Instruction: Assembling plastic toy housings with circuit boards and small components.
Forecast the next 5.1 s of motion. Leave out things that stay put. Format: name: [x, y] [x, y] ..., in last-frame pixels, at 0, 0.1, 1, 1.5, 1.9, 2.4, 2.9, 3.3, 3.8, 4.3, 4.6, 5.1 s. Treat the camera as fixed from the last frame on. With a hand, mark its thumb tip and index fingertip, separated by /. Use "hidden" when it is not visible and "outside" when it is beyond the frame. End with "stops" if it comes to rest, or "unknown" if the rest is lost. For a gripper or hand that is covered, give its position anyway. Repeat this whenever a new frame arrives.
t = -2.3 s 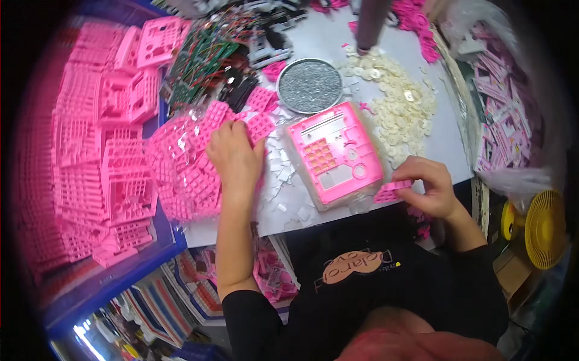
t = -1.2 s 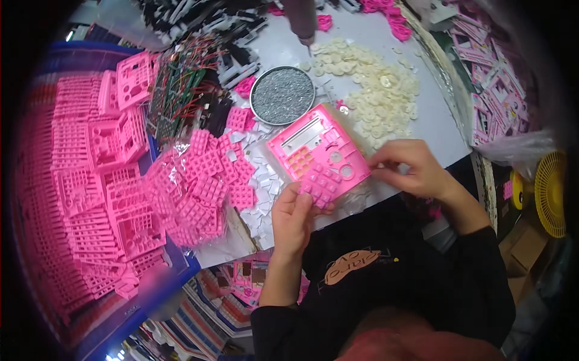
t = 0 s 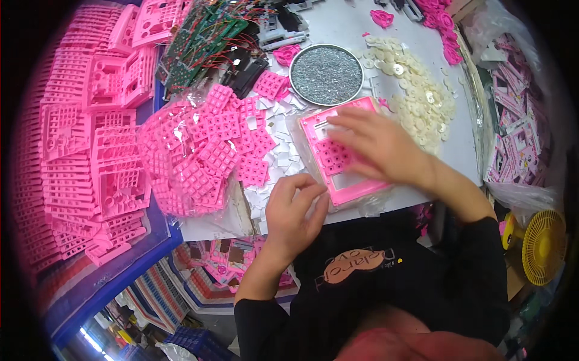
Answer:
brown circuit board with wires: hidden hidden hidden [169, 73] [295, 147] [280, 169] [276, 167] [307, 179] [316, 190] [363, 222] [353, 215] [340, 153]
left hand: [322, 195]/[321, 186] [314, 199]/[314, 191] [184, 24]/[177, 27] [159, 90]/[147, 72] [293, 182]/[261, 153] [279, 181]/[288, 157] [265, 174]/[289, 161] [303, 186]/[310, 157] [320, 199]/[331, 184] [359, 228]/[366, 218] [353, 229]/[353, 206] [339, 231]/[338, 201]
right hand: [349, 173]/[333, 133] [352, 207]/[329, 160] [354, 205]/[332, 155] [361, 193]/[340, 164] [306, 128]/[314, 135] [335, 151]/[334, 170] [334, 211]/[314, 178] [328, 172]/[326, 168] [397, 189]/[393, 194] [419, 239]/[401, 187] [364, 214]/[346, 197] [338, 146]/[327, 133]

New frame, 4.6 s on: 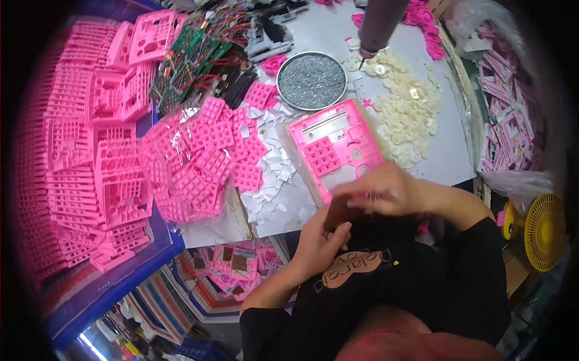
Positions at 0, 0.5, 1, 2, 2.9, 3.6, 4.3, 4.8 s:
brown circuit board with wires: [344, 212] [329, 155] [323, 153] [329, 149] [327, 149] stops
grey electric screwdriver: [382, 20] [382, 20] [382, 20] [382, 20] [382, 20] [364, 52] [414, 114] [416, 110]
left hand: [346, 226]/[345, 205] [333, 230]/[331, 201] [340, 204]/[329, 178] [318, 151]/[310, 143] [305, 133]/[298, 147] [327, 173]/[326, 168] [328, 169]/[325, 169] [329, 168]/[324, 168]
right hand: [353, 210]/[334, 194] [325, 148]/[315, 136] [327, 145]/[318, 115] [338, 167]/[317, 147] [336, 176]/[320, 154] [316, 124]/[307, 89] [339, 153]/[340, 133] [342, 149]/[341, 129]

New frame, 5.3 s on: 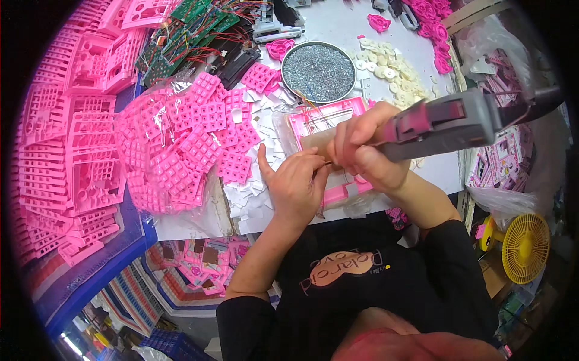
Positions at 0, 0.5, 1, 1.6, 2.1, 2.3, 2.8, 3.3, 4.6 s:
grey electric screwdriver: [434, 127] [436, 125] [403, 116] [468, 95] [474, 136] [478, 167] [448, 170] [425, 151] [401, 98]
left hand: [325, 166]/[322, 165] [353, 187]/[329, 152] [347, 194]/[331, 164] [316, 55]/[309, 56] [336, 168]/[333, 167] [336, 185]/[333, 182] [334, 185]/[332, 184] [312, 180]/[300, 191] [315, 190]/[305, 191]
right hand: [350, 153]/[354, 134] [352, 142]/[359, 123] [323, 136]/[335, 124] [416, 103]/[409, 82] [413, 163]/[412, 131] [412, 206]/[409, 163] [339, 199]/[350, 176] [331, 176]/[342, 160] [301, 140]/[310, 121]

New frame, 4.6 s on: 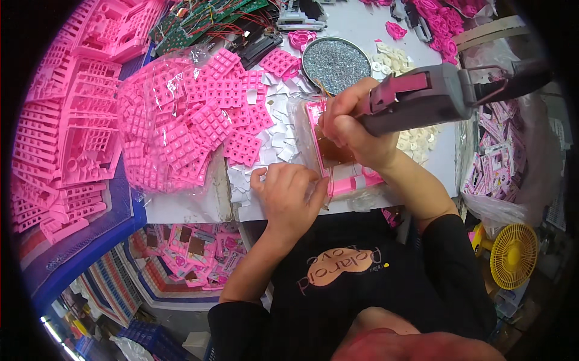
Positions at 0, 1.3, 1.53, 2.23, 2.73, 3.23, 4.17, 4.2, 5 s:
grey electric screwdriver: [416, 99] hidden hidden [366, 53] stops
left hand: [323, 179]/[314, 180] [333, 172]/[333, 167] [335, 170]/[335, 164] [329, 174]/[330, 168] [333, 177]/[331, 173] [333, 175]/[330, 173] [329, 176]/[329, 170] [329, 175]/[329, 170] [319, 211]/[315, 209]
right hand: [327, 122]/[339, 105] [347, 169]/[349, 163] [346, 169]/[350, 163] [347, 169]/[349, 163] [346, 170]/[348, 163] [355, 175]/[356, 163] [346, 186]/[345, 178] [346, 186]/[344, 178] [344, 190]/[340, 174]

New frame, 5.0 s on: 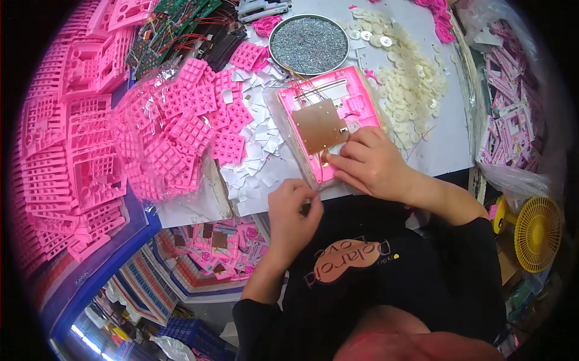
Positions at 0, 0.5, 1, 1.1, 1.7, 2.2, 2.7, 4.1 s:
left hand: [317, 198]/[312, 197] [276, 141]/[297, 138] [312, 167]/[312, 158] [316, 163]/[318, 152] [319, 153]/[313, 136] [355, 169]/[357, 160] [352, 180]/[372, 162] [302, 79]/[297, 72]
right hand: [339, 174]/[331, 158] [330, 178]/[321, 157] [341, 169]/[329, 150] [338, 161]/[328, 147] [369, 173]/[367, 164] [376, 168]/[382, 162] [385, 180]/[375, 149] [330, 155]/[323, 148]

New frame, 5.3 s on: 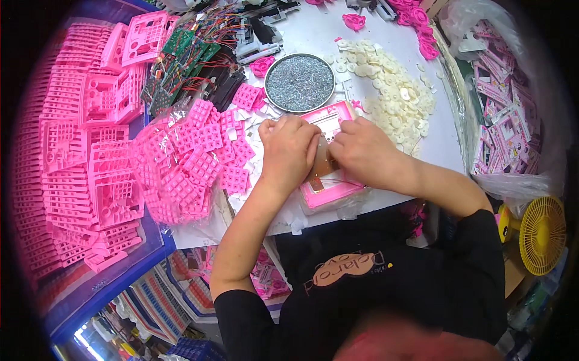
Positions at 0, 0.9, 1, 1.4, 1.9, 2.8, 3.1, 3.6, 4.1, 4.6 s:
left hand: [317, 136]/[316, 132] [330, 133]/[326, 129] [328, 133]/[325, 129] [328, 138]/[326, 135] [325, 133]/[323, 135] [328, 140]/[328, 136] [324, 132]/[316, 129] [323, 130]/[319, 128] [325, 129]/[317, 129] [323, 124]/[322, 121]
right hand: [341, 159]/[343, 154] [345, 150]/[346, 145] [344, 149]/[344, 143] [344, 151]/[341, 143] [344, 146]/[346, 140] [341, 154]/[343, 146] [338, 139]/[339, 132] [343, 152]/[340, 144] [348, 149]/[340, 142] [348, 147]/[336, 135]

